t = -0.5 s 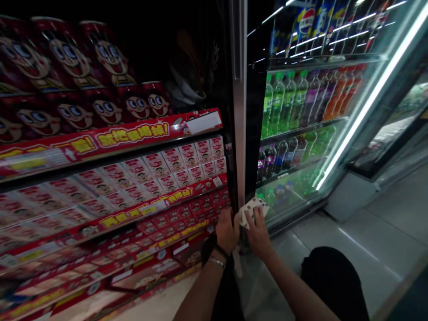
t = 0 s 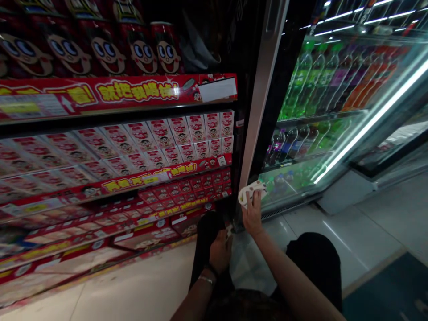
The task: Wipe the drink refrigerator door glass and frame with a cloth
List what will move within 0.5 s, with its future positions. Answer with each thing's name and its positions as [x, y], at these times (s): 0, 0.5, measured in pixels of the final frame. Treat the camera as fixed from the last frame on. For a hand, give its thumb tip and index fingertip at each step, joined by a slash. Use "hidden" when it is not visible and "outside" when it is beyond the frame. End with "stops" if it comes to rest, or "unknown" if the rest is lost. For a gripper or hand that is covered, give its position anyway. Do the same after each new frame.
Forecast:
white polka-dot cloth: [252, 193] [265, 183]
right hand: [244, 205]/[246, 191] [253, 194]/[260, 181]

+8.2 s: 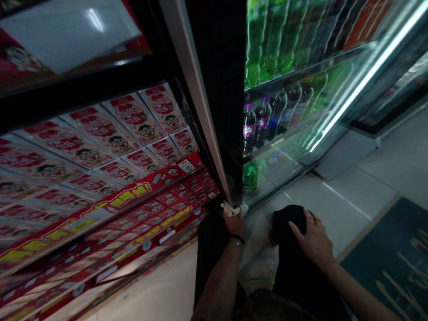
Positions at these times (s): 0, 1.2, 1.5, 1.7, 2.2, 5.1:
white polka-dot cloth: [234, 210] [326, 250] [313, 271] [288, 244] [283, 239] outside
left hand: [239, 206]/[232, 200] [300, 245]/[303, 214] [285, 243]/[304, 225] [283, 237]/[269, 212] [272, 223]/[258, 205] outside
right hand: [292, 221]/[305, 209] [336, 227]/[295, 219] unknown

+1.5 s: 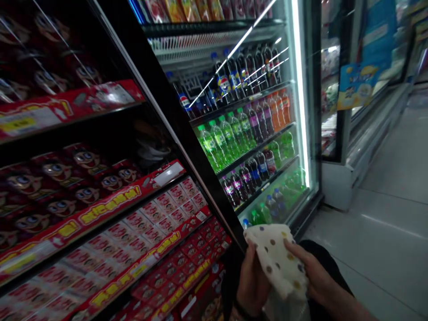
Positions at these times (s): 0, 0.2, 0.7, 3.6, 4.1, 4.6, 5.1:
white polka-dot cloth: [278, 260] [275, 258] [272, 255] [286, 81] [272, 78] [251, 75] [301, 112]
left hand: [252, 240]/[273, 235] [263, 247]/[259, 236] [259, 241]/[254, 235] [285, 89]/[291, 70] unknown

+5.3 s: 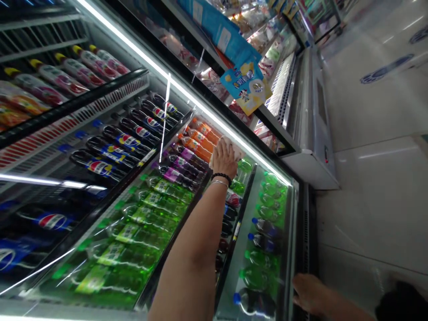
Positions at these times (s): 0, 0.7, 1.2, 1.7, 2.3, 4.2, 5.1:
white polka-dot cloth: [227, 153] [176, 197] [99, 263] [199, 156] [71, 291] [167, 151] [284, 197]
right hand: [294, 298]/[297, 291] [310, 313]/[308, 304] outside/[310, 314] [299, 308]/[298, 300] [306, 318]/[304, 309] [292, 319]/[295, 311] [296, 304]/[298, 306]

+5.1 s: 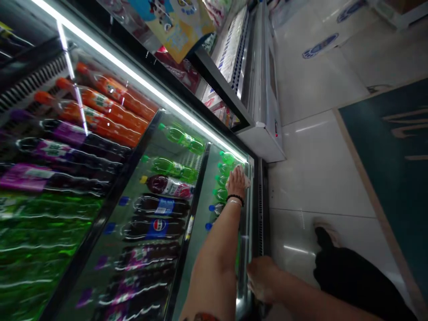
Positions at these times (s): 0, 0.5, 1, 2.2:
white polka-dot cloth: [241, 180] [222, 180] [190, 181] hidden

